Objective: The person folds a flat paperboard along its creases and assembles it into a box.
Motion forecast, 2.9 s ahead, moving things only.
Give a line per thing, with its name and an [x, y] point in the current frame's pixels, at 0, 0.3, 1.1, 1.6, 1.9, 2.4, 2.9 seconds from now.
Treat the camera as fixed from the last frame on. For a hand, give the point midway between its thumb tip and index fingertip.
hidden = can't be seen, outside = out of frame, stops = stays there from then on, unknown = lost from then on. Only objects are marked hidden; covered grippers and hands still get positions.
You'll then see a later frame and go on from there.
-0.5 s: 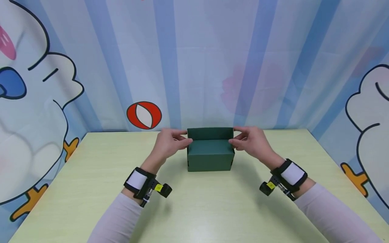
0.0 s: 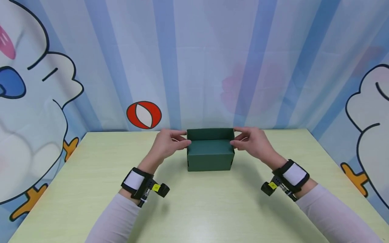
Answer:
left hand: [189, 136] [189, 138] [190, 142] [190, 146] [190, 147] stops
right hand: [229, 134] [229, 136] [226, 142] [227, 144] [228, 145] stops

